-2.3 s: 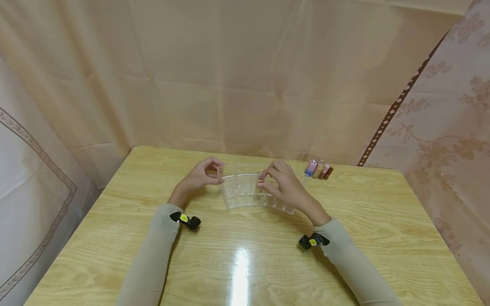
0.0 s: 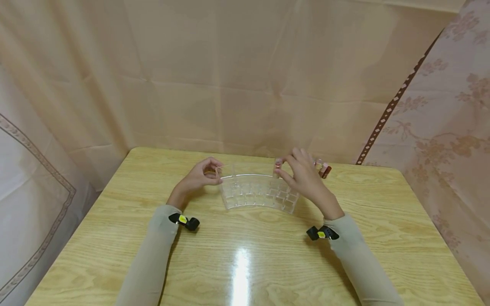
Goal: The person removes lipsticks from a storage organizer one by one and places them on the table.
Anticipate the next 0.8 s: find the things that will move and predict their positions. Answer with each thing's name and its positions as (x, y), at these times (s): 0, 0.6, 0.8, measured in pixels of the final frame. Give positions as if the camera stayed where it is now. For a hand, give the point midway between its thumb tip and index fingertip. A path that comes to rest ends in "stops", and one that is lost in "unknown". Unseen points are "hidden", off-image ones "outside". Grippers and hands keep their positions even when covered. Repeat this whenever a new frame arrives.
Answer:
pink and gold lipstick tube: (277, 168) (287, 162) (286, 161)
right hand: (277, 169) (287, 164) (287, 162)

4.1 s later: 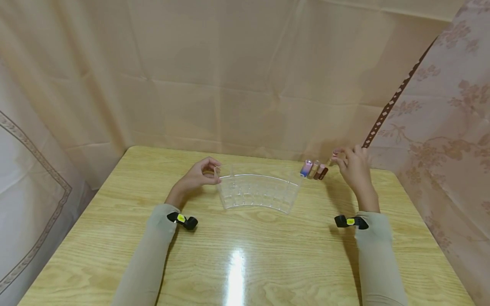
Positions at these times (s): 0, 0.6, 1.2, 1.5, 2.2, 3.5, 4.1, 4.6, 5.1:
pink and gold lipstick tube: (333, 159) (335, 160) (336, 163) (335, 166) (332, 170) stops
right hand: (334, 156) (338, 156) (338, 159) (337, 161) (334, 165) (333, 170) stops

